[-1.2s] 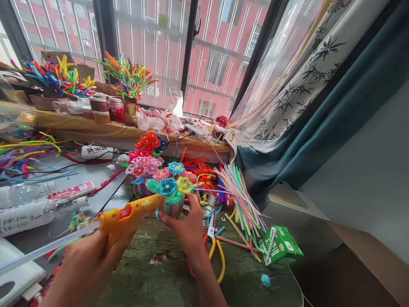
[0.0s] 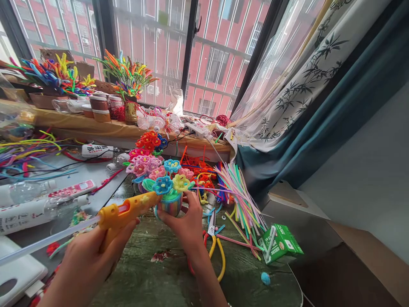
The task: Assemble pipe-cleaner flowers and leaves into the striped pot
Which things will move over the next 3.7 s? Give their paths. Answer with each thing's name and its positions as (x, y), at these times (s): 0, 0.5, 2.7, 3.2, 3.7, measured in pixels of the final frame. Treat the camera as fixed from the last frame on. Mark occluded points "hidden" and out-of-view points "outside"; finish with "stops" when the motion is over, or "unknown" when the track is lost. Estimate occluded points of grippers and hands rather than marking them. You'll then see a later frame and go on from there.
yellow hot glue gun: (125, 211) (121, 212) hidden hidden (118, 225)

